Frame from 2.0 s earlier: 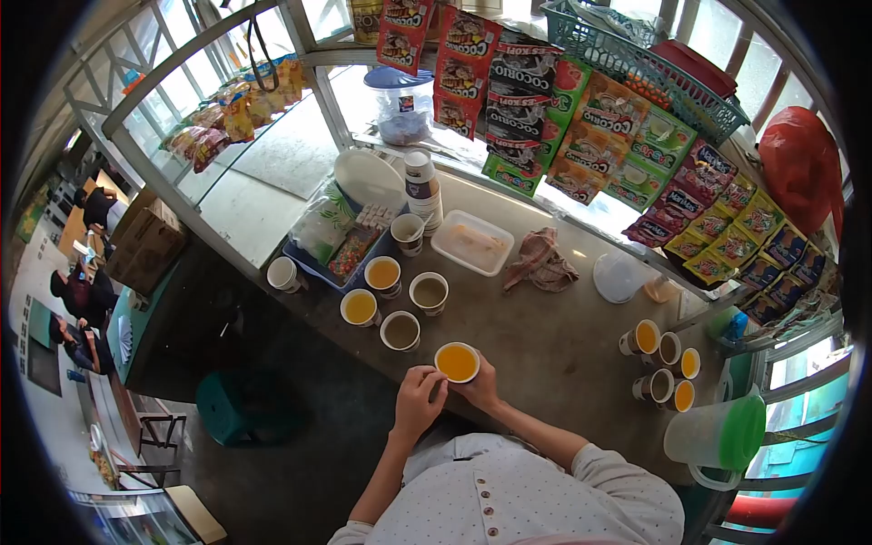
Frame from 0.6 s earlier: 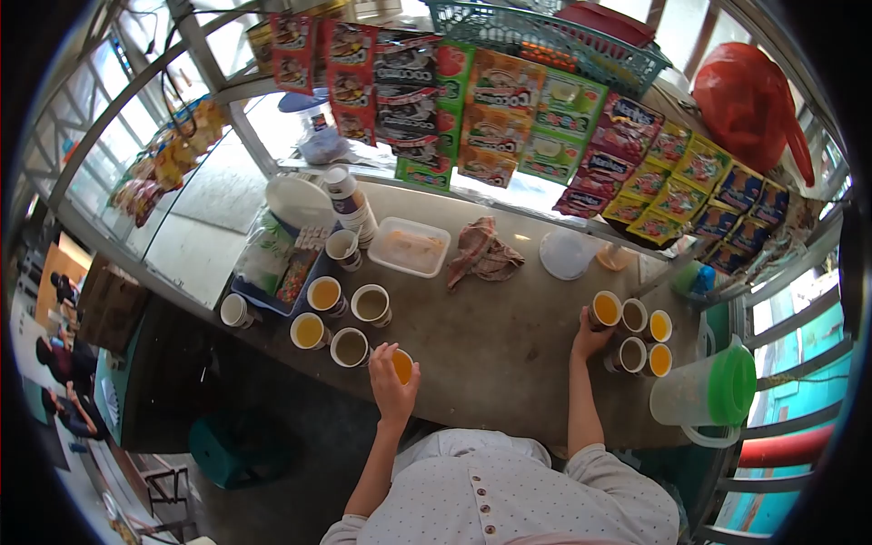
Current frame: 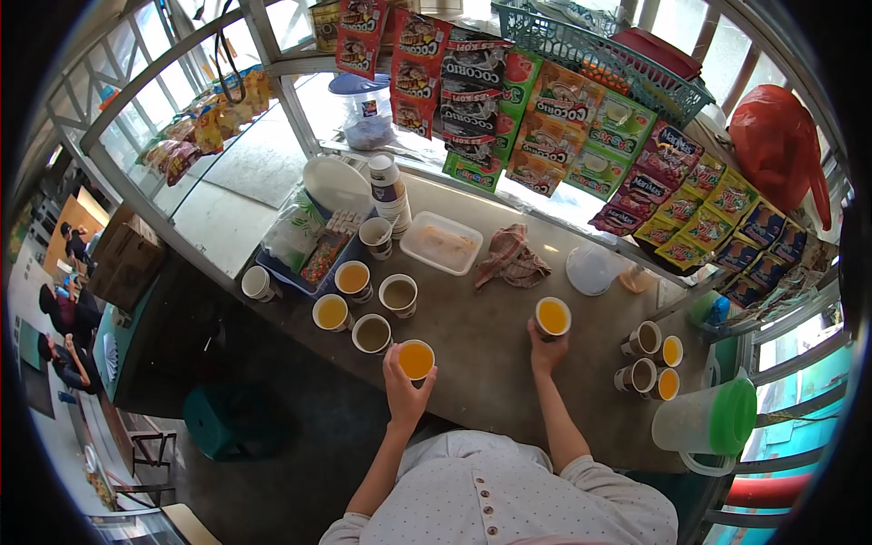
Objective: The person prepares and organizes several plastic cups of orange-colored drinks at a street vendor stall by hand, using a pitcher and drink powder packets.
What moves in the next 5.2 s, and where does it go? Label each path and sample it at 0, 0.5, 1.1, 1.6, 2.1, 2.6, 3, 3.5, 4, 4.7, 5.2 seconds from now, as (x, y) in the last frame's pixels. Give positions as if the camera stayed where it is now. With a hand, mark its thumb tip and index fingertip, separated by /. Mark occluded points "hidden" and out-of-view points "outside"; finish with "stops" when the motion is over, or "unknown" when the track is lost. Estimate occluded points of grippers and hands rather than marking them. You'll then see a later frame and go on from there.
paper cup of orange drink: (550, 319) (461, 314) (448, 317) stops
paper cup of brown drink: (638, 376) (638, 376) (638, 376) (638, 376) (640, 376) (629, 374) (536, 370) (467, 382) stops
left hand: (434, 370)/(400, 346) (431, 373)/(402, 348) (431, 372)/(404, 348) (439, 367)/(412, 334) (440, 357)/(427, 324) (437, 367)/(416, 333) (428, 377)/(399, 343) (428, 379)/(397, 351) (483, 400)/(471, 370) (483, 395)/(473, 358) (480, 394)/(470, 356)
right hand: (534, 321)/(556, 316) (447, 326)/(466, 306) (437, 333)/(453, 304) (524, 371)/(546, 350) (617, 380)/(643, 391) (616, 369)/(639, 373) (514, 378)/(540, 363) (456, 397)/(473, 366) (482, 369)/(488, 334) (439, 335)/(448, 303) (508, 340)/(531, 311)

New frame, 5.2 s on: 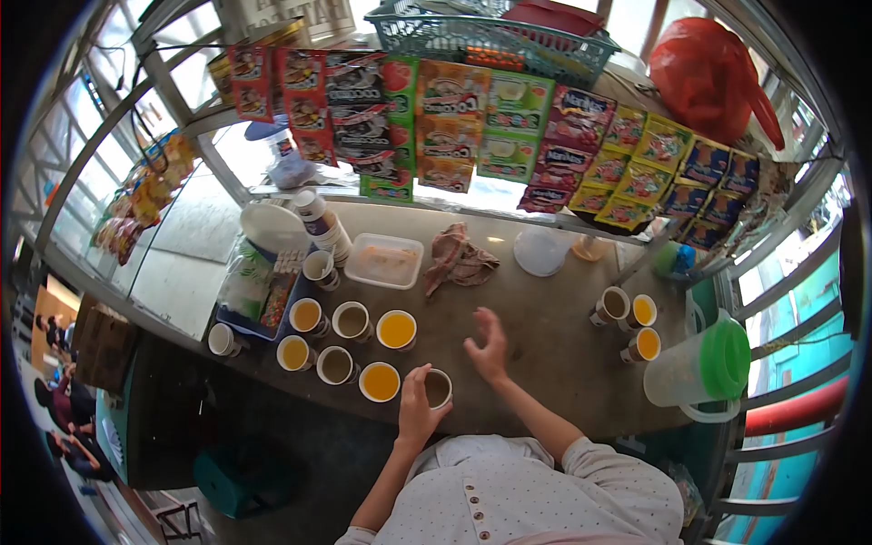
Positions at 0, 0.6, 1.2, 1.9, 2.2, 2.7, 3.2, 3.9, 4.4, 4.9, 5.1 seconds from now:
paper cup of brown drink: (612, 307) (612, 306) (539, 315) (443, 341) stops
paper cup of orange drink: (643, 346) (643, 346) (643, 346) (643, 346) (643, 346) (643, 346) (640, 347) (504, 385) (489, 395) stops
left hand: (450, 401)/(429, 367) (455, 401)/(425, 369) (448, 406)/(409, 375) (452, 407)/(413, 377) (458, 399)/(425, 369) (456, 387)/(444, 370) (456, 390)/(440, 370) (455, 394)/(431, 368) stops
right hand: (468, 341)/(484, 308) (596, 304)/(623, 308) (521, 324)/(541, 312) (434, 358)/(447, 330) (477, 358)/(487, 331) (622, 361)/(650, 368) (625, 344)/(649, 345) (488, 397)/(504, 374) (480, 414)/(490, 375) (615, 332)/(649, 330) (619, 313)/(651, 310)

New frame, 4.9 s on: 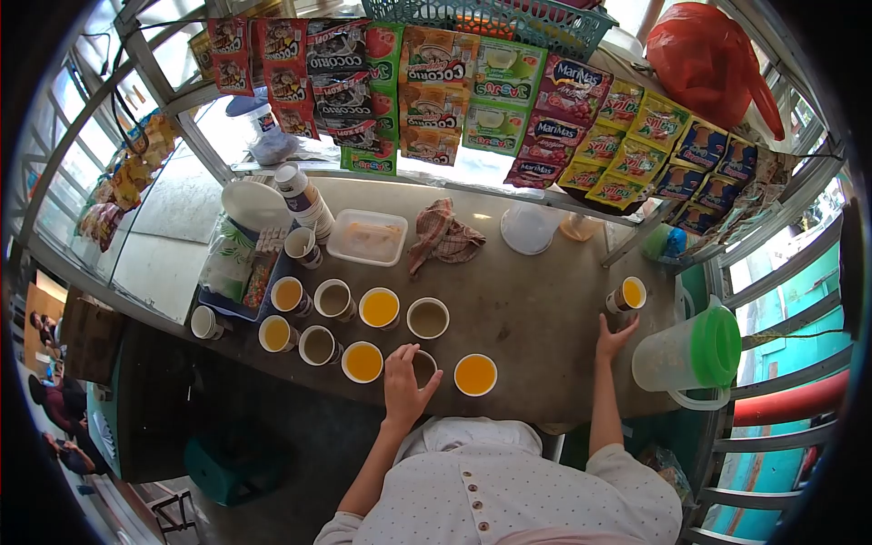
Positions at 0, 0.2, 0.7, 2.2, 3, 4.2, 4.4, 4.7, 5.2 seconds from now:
paper cup of orange drink: (628, 296) (629, 295) (589, 299) (484, 325) stops
clear plastic pitcher with green lid: (688, 354) (688, 354) (688, 354) (688, 354) (611, 328) (565, 319) stops
left hand: (440, 373)/(416, 347) (439, 373)/(416, 347) (440, 374)/(415, 348) (496, 394)/(496, 354) (362, 387)/(349, 379) (321, 366)/(305, 377) (320, 366)/(304, 376) unknown
right hand: (604, 313)/(638, 313) (608, 294)/(640, 293) (571, 303)/(592, 294) (703, 399)/(707, 401) (665, 324)/(666, 323) (592, 305)/(605, 282) (593, 304)/(605, 281) (587, 305)/(596, 284) (587, 303)/(596, 280)

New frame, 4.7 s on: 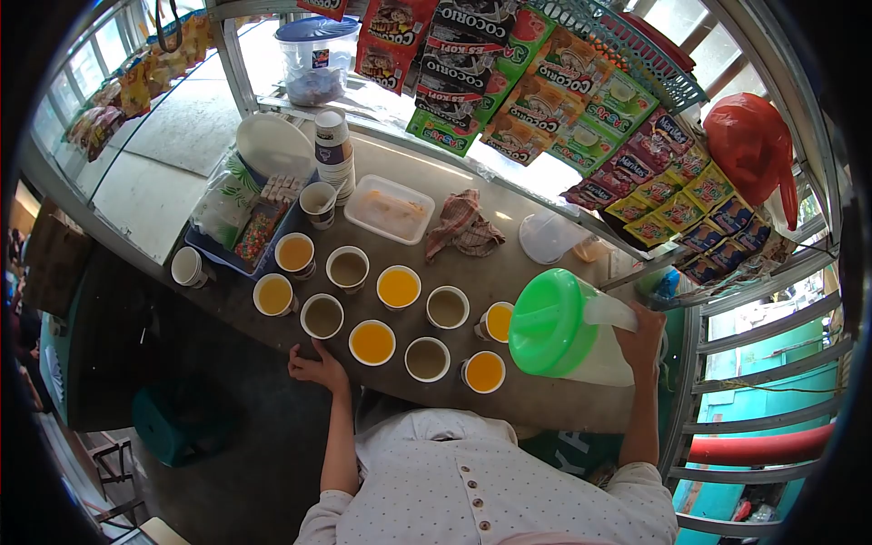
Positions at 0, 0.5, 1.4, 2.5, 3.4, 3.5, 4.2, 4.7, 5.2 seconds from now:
clear plastic pitcher with green lid: (572, 332) (573, 333) (576, 330) (555, 308) (533, 305) stops
right hand: (609, 325)/(619, 308) (608, 324)/(620, 304) (618, 316)/(632, 301) (601, 291)/(611, 275) (556, 286)/(570, 269) (554, 286)/(569, 269) (546, 288)/(561, 269) stops

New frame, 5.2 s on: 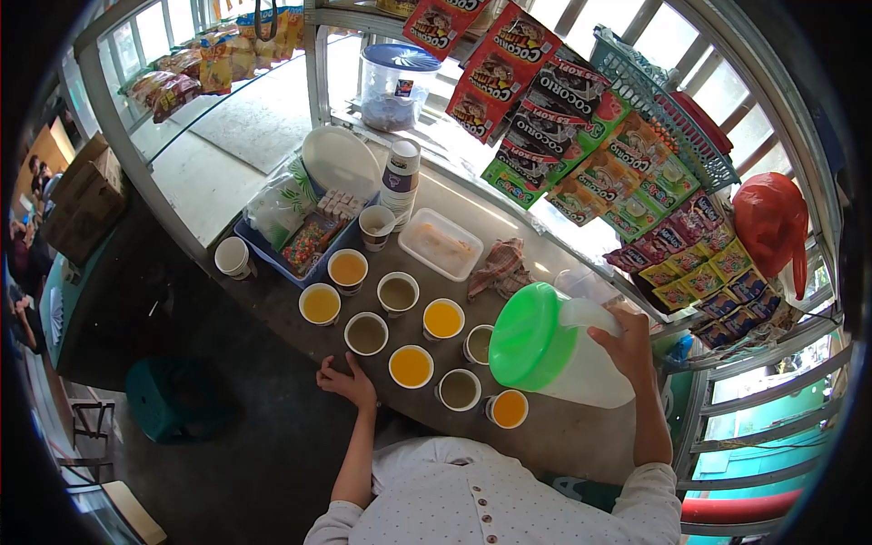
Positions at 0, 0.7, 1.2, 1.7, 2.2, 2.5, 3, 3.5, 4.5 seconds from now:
clear plastic pitcher with green lid: (561, 349) (570, 343) (547, 323) (528, 317) (521, 315) (520, 315) (519, 315) (524, 312) (465, 288)
right hand: (585, 332)/(599, 318) (617, 326)/(625, 310) (588, 290)/(595, 280) (553, 278)/(563, 269) (539, 276)/(555, 272) (536, 277)/(553, 273) (537, 276)/(554, 275) (557, 273)/(562, 268) (487, 241)/(504, 234)

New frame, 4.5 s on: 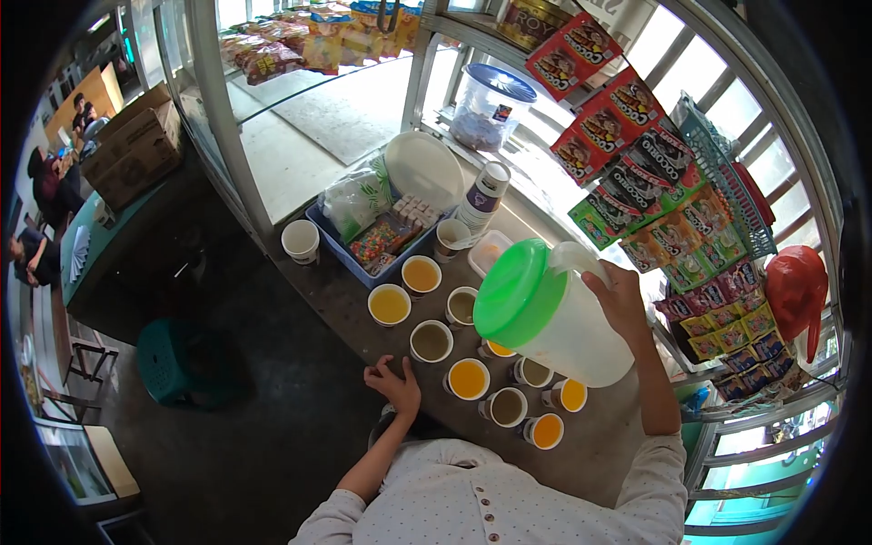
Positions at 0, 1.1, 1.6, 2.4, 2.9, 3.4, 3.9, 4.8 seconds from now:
clear plastic pitcher with green lid: (549, 313) (535, 304) (535, 303) (542, 303) (539, 296) (493, 268) (483, 265) (474, 263)
right hand: (580, 275)/(587, 271) (552, 267)/(573, 255) (550, 266)/(571, 255) (574, 265)/(582, 266) (581, 254)/(583, 256) (518, 218)/(528, 225) (491, 218)/(510, 224) (476, 216)/(498, 221)

